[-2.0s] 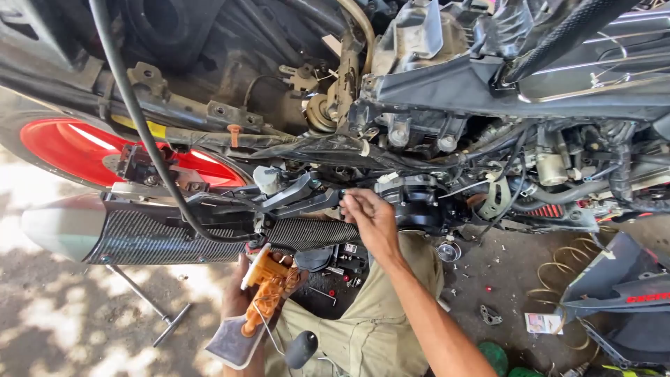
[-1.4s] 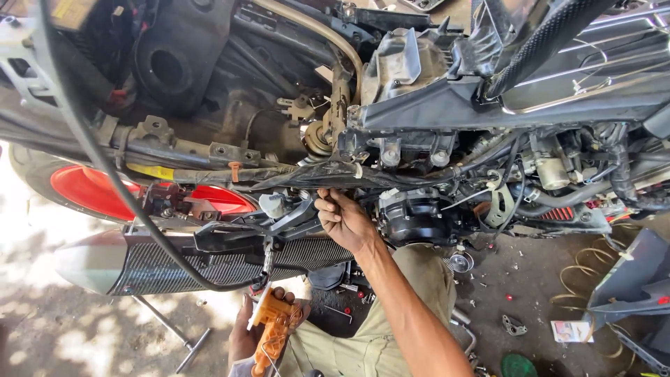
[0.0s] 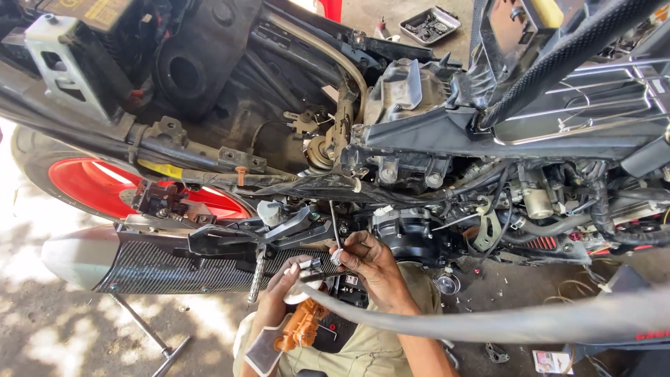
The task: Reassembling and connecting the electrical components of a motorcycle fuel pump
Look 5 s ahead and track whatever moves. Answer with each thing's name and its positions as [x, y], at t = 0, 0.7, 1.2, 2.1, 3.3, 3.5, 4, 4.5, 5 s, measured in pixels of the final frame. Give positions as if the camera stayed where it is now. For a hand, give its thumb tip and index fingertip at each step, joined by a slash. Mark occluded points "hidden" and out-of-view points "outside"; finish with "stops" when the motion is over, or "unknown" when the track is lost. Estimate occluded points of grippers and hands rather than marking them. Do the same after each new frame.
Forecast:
orange and white fuel pump assembly: [301, 316] [292, 303] [305, 291] [302, 291] [307, 289] [308, 291] [307, 290] [305, 288] [299, 299]
gray electrical connector on black cable: [338, 257] [318, 255] [324, 254] stops
black fuel hose: [492, 323] [387, 315] [381, 319] [348, 317] [367, 307] [372, 308] [370, 306] [370, 302] [327, 314]
left hand: [297, 270]/[309, 259] [293, 288]/[292, 270] [307, 280]/[306, 261] [300, 279]/[303, 262] [311, 279]/[309, 260] [312, 281]/[309, 261] [312, 281]/[309, 261] [311, 280]/[305, 258] [290, 288]/[300, 272]
right hand: [341, 256]/[347, 241] [325, 254]/[331, 244] [330, 257]/[330, 245] [332, 254]/[328, 243] [332, 258]/[331, 244] [333, 258]/[331, 244] [333, 256]/[330, 244] stops

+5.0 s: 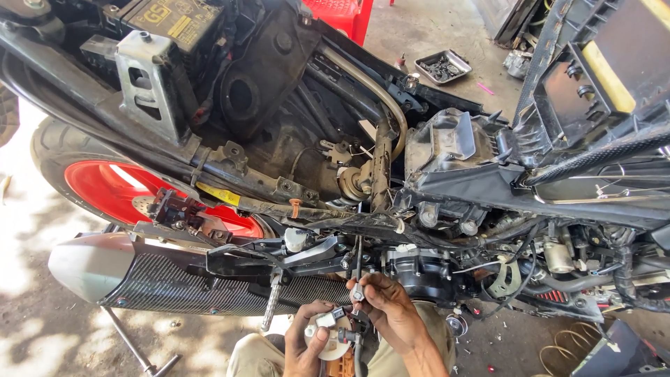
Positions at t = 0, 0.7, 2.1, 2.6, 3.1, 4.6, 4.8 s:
orange and white fuel pump assembly: [329, 341] [332, 325] [334, 316] [334, 314] [337, 312] [335, 310] [332, 310]
gray electrical connector on black cable: [357, 293] [348, 287] [362, 283] [361, 285] [372, 290] [355, 285] [353, 283]
black fuel hose: [358, 360] [350, 351] [385, 333] [378, 325] [379, 322] [375, 327] [377, 328]
left hand: [321, 329]/[329, 310] [321, 306]/[329, 293] [347, 312]/[341, 288] [351, 314]/[342, 290] [359, 312]/[348, 291] [348, 309]/[339, 289] [343, 305]/[338, 286]
right hand: [365, 293]/[359, 283] [353, 296]/[361, 287] [367, 286]/[367, 274] [368, 289]/[366, 277] [379, 292]/[381, 281] [359, 285]/[356, 279] [357, 283]/[355, 276]

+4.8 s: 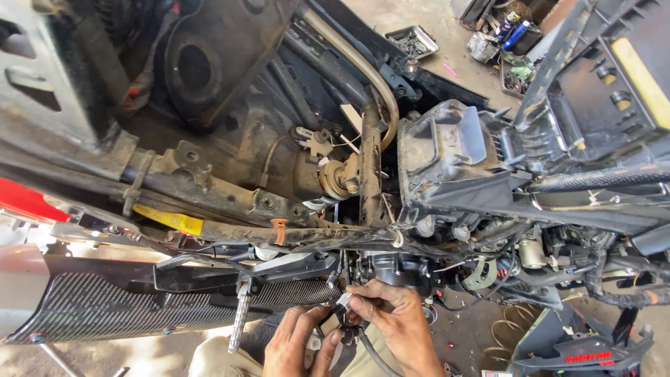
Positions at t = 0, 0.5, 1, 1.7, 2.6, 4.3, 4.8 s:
orange and white fuel pump assembly: [323, 338] [325, 341] [327, 338] [325, 345] [335, 353] [346, 354] [333, 347]
gray electrical connector on black cable: [344, 301] [345, 298] [344, 295] [343, 301] [356, 319] [367, 315] [356, 304]
black fuel hose: [377, 357] [392, 369] [413, 376] [396, 368] [400, 351] [445, 338] [421, 354]
left hand: [337, 332]/[329, 307] [335, 326]/[330, 307] [336, 324]/[330, 306] [341, 337]/[330, 311] [347, 337]/[341, 354] [341, 347]/[337, 347] [354, 344]/[335, 319]
right hand: [350, 301]/[345, 291] [350, 301]/[347, 285] [349, 297]/[345, 285] [351, 306]/[347, 290] [366, 318]/[363, 309] [376, 307]/[372, 299] [364, 300]/[364, 290]

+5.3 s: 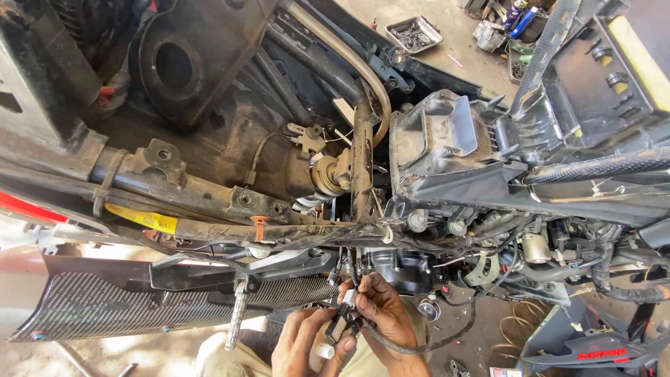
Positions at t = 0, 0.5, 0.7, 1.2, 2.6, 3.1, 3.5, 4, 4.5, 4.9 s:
orange and white fuel pump assembly: [329, 341] [323, 347] [346, 360] [338, 370] outside [284, 375] [297, 358] [317, 350] [315, 349] [311, 346]
gray electrical connector on black cable: [351, 298] [347, 290] [352, 291] [367, 280] [364, 314] [349, 315] [356, 308] [354, 312] [350, 318] [345, 320]
black fuel hose: [424, 350] [427, 353] outside [511, 347] hidden hidden outside [337, 371] [349, 363] [344, 362]
left hand: [352, 336]/[335, 311] [340, 354]/[323, 324] outside/[358, 339] [328, 326]/[341, 326] outside [261, 376]/[300, 356] [269, 346]/[293, 334] [311, 343]/[313, 331] [317, 330]/[322, 324] [314, 328]/[320, 323]
right hand: [357, 297]/[363, 291] [356, 289]/[356, 283] [359, 288]/[355, 281] [376, 294]/[367, 267] [371, 320]/[376, 291] [360, 313]/[337, 311] [367, 304]/[351, 308] [363, 308]/[345, 317] [357, 314]/[341, 319] [353, 318]/[338, 318]

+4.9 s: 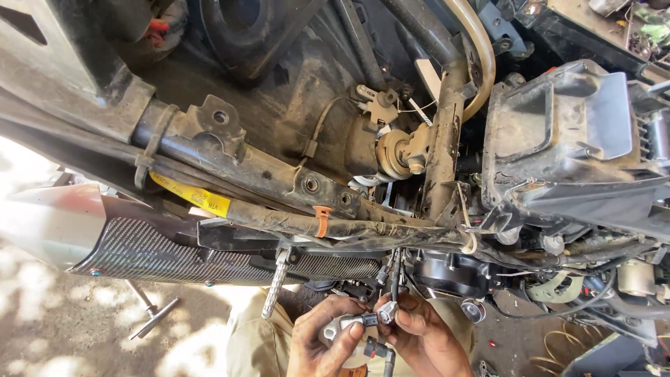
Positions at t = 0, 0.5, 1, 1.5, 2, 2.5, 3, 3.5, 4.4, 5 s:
orange and white fuel pump assembly: [353, 341] [350, 338] [346, 332] [344, 332] [339, 331] [338, 330] [331, 334] [357, 349] [359, 342] [350, 333]
gray electrical connector on black cable: [387, 312] [385, 310] [380, 310] [377, 312] [379, 316] [380, 317] [376, 318] [376, 321] [379, 317] [389, 318]
black fuel hose: [388, 369] [386, 364] [380, 358] [380, 357] [380, 354] [378, 353] [347, 363] outside [402, 373] [399, 363]
left hand: [359, 325]/[364, 316] [358, 323]/[364, 313] [353, 313]/[358, 308] [353, 314]/[357, 308] [358, 324]/[359, 307] [359, 325]/[358, 309] [326, 310]/[342, 306] [359, 330]/[367, 315] [371, 329]/[370, 313] [376, 327]/[372, 315]
right hand: [398, 312]/[380, 307] [394, 319]/[384, 300] [383, 319]/[383, 299] [389, 314]/[384, 302] [389, 319]/[382, 307] [389, 320]/[381, 307] [389, 311]/[371, 310] [387, 306]/[377, 317] [390, 310]/[378, 318] [393, 316]/[390, 320]

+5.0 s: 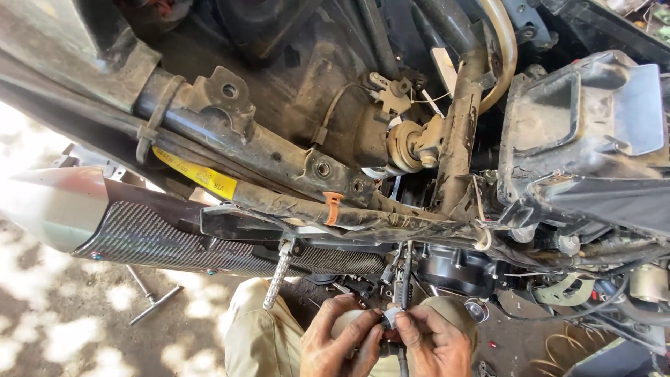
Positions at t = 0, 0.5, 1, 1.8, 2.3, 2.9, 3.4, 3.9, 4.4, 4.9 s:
orange and white fuel pump assembly: [354, 331] [350, 329] [353, 330] [359, 339] [363, 342] [359, 339] [358, 345] stops
gray electrical connector on black cable: [393, 316] [387, 316] [384, 316] [380, 317] [380, 320] [380, 319] [377, 318] [374, 316] stops
black fuel hose: [403, 363] [399, 361] [401, 367] [393, 371] [396, 372] [392, 372] [380, 376] [345, 372] [350, 374] [343, 370]
left hand: [381, 326]/[376, 313] [376, 320]/[374, 309] [375, 322]/[376, 312] [369, 321]/[373, 306] [360, 315]/[372, 308] [363, 314]/[366, 310] [355, 303]/[368, 313] [343, 293]/[355, 312] [346, 298]/[354, 308] [343, 295]/[350, 312]
right hand: [397, 315]/[393, 318] [391, 318]/[387, 318] [387, 318]/[385, 324] [391, 318]/[376, 320] [389, 321]/[385, 329] [387, 316]/[378, 326] [385, 309]/[384, 322] [383, 304]/[369, 309] [378, 306]/[379, 317] [377, 307]/[378, 320]

